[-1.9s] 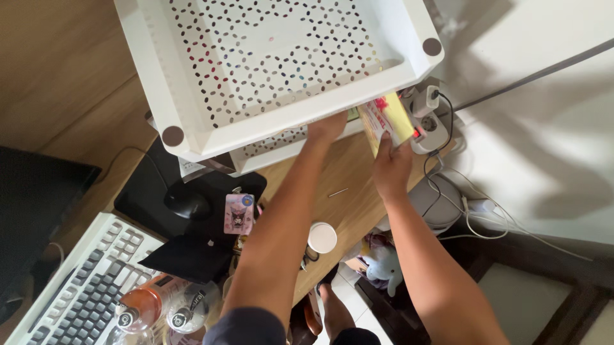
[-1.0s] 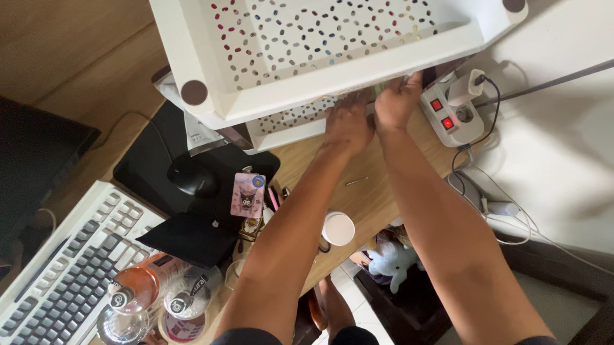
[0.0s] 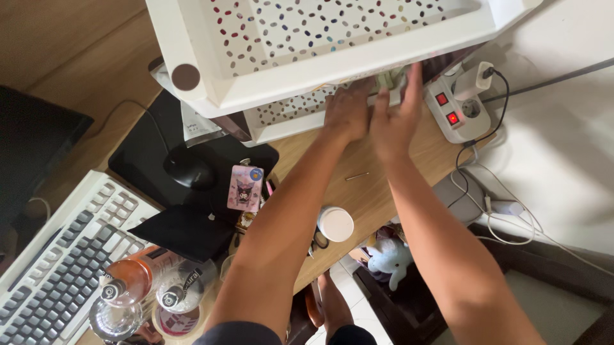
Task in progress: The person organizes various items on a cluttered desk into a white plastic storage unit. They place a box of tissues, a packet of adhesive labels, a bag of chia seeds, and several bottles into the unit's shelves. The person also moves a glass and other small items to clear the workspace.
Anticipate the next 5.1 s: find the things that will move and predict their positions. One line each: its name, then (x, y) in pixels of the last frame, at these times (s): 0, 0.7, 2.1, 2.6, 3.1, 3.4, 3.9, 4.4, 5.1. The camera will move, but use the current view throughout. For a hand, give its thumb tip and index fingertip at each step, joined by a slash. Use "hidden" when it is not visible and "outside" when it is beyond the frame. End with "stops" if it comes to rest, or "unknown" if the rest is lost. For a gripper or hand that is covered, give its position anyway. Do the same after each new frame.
clear packet with pink-red print: hidden hidden (305, 307) (305, 307) (298, 280) (305, 282) outside hidden hidden
left hand: (372, 109)/(370, 73) (356, 125)/(359, 101) outside/(300, 330) (301, 304)/(299, 290) (301, 292)/(296, 281) (304, 291)/(299, 279) outside/(345, 337) outside outside
right hand: (387, 93)/(418, 64) (392, 165)/(400, 142) (324, 343)/(331, 328) (311, 292)/(315, 283) (295, 264)/(297, 252) (303, 261)/(304, 253) outside/(362, 344) outside outside

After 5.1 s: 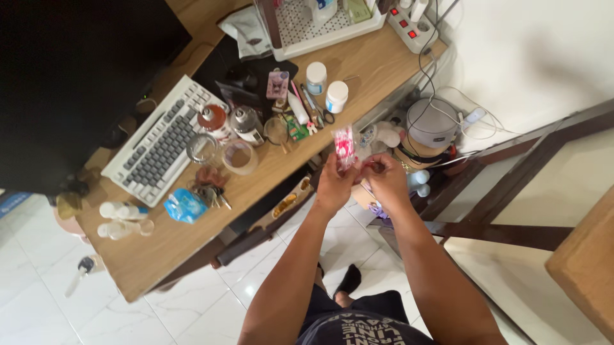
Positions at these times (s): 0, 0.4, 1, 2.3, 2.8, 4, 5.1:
clear packet with pink-red print: (346, 150) (323, 82) (372, 4) outside hidden hidden outside
white facial cotton bag with blue label: (322, 10) (322, 10) (322, 10) (336, 8) (342, 16) hidden hidden
left hand: (358, 164)/(349, 155) (340, 109)/(334, 113) (358, 37)/(351, 32) (342, 8)/(332, 5) (353, 10)/(337, 27) (299, 6)/outside (297, 1)/outside
right hand: (364, 168)/(364, 162) (334, 130)/(342, 109) (373, 34)/(374, 31) (347, 18)/outside (345, 23)/(354, 7) outside outside

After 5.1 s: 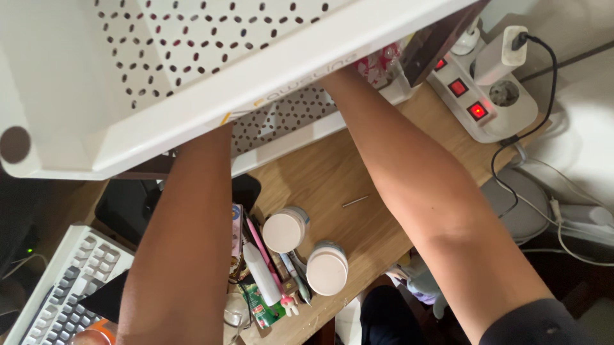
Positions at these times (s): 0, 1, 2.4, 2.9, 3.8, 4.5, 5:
white facial cotton bag with blue label: hidden hidden hidden hidden (297, 118) (309, 99) (303, 66)
left hand: (242, 69)/(223, 50) (265, 69)/(252, 48) (304, 136)/(302, 105) (296, 135)/(269, 101) (273, 109)/(277, 100) (289, 93)/(298, 90) (287, 33)/(267, 20)
right hand: (284, 39)/(286, 27) (296, 16)/(287, 24) (317, 136)/(314, 115) (328, 71)/(321, 45) (319, 143)/(327, 116) (301, 115)/(315, 90) (293, 135)/(288, 106)

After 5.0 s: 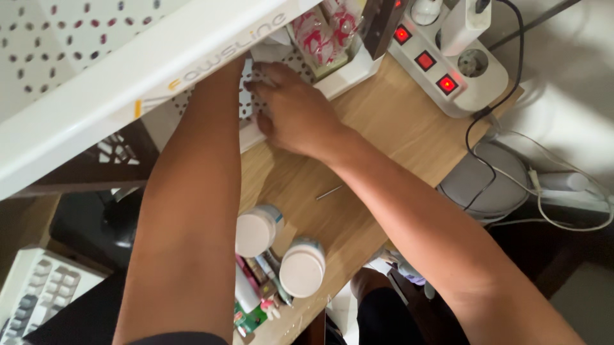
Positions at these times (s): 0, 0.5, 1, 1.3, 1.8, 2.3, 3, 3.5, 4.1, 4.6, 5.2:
white facial cotton bag with blue label: (269, 46) (250, 70) (255, 57) hidden hidden hidden (233, 72) stops
white chia seed pouch: (124, 169) (124, 169) (124, 169) (124, 169) (124, 169) (124, 169) (124, 169) (124, 169) (123, 138) (8, 194) outside
left hand: (245, 6)/outside (247, 2)/outside (234, 26)/(215, 5) (223, 41)/(203, 21) (211, 52)/(193, 35) (254, 101)/(240, 79) outside outside outside outside outside
right hand: (258, 117)/(249, 85) (262, 124)/(256, 97) (255, 110)/(247, 87) (240, 94)/(238, 67) (242, 87)/(243, 70) (272, 130)/(257, 99) outside (133, 310)/(117, 281) (177, 210)/(163, 191) (89, 239)/(70, 207) outside

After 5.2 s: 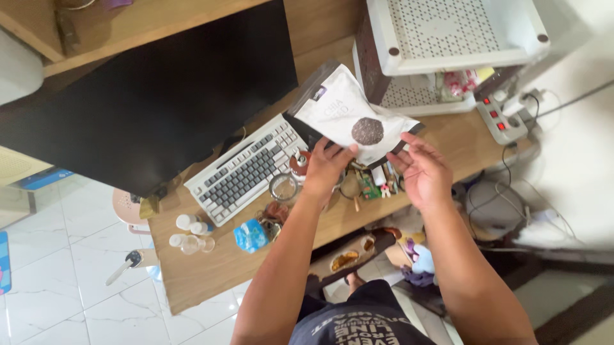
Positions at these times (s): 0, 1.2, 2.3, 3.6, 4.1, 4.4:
white chia seed pouch: (350, 117) (384, 175) (396, 196) (435, 187) (503, 161) (517, 139)
left hand: (352, 147)/(334, 135) (376, 193)/(375, 181) (386, 210)/(385, 199) (409, 176)/(414, 179) (452, 152)/(455, 138) (471, 109)/(489, 89)
right hand: (415, 150)/(409, 140) (417, 184)/(416, 189) (402, 206)/(400, 192) (444, 220)/(448, 207) (491, 192)/(490, 194) (502, 169)/(504, 167)

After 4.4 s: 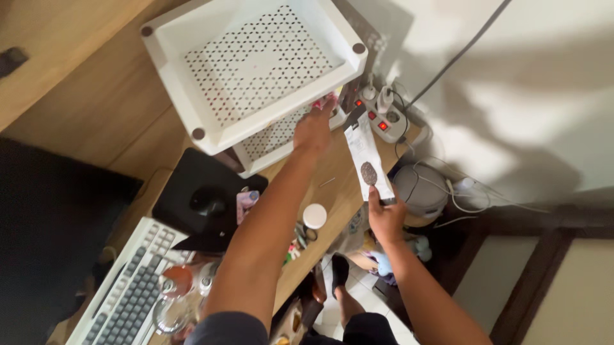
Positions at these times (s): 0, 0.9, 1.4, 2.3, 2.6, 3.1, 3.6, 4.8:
white chia seed pouch: (366, 157) (363, 135) (347, 115) (337, 106) (332, 108) hidden hidden hidden
left hand: (323, 129)/(330, 100) (327, 109)/(322, 102) (328, 110)/(321, 104) (325, 110)/(313, 100) (322, 104)/(315, 99) (318, 103)/(313, 98) (312, 103)/(309, 97) (285, 192)/(288, 178)
right hand: (372, 189)/(375, 183) (371, 162)/(373, 153) (354, 131)/(355, 121) (339, 110)/(341, 99) (328, 108)/(332, 97) (332, 131)/(336, 115) (339, 147)/(336, 139) (323, 118)/(320, 119)

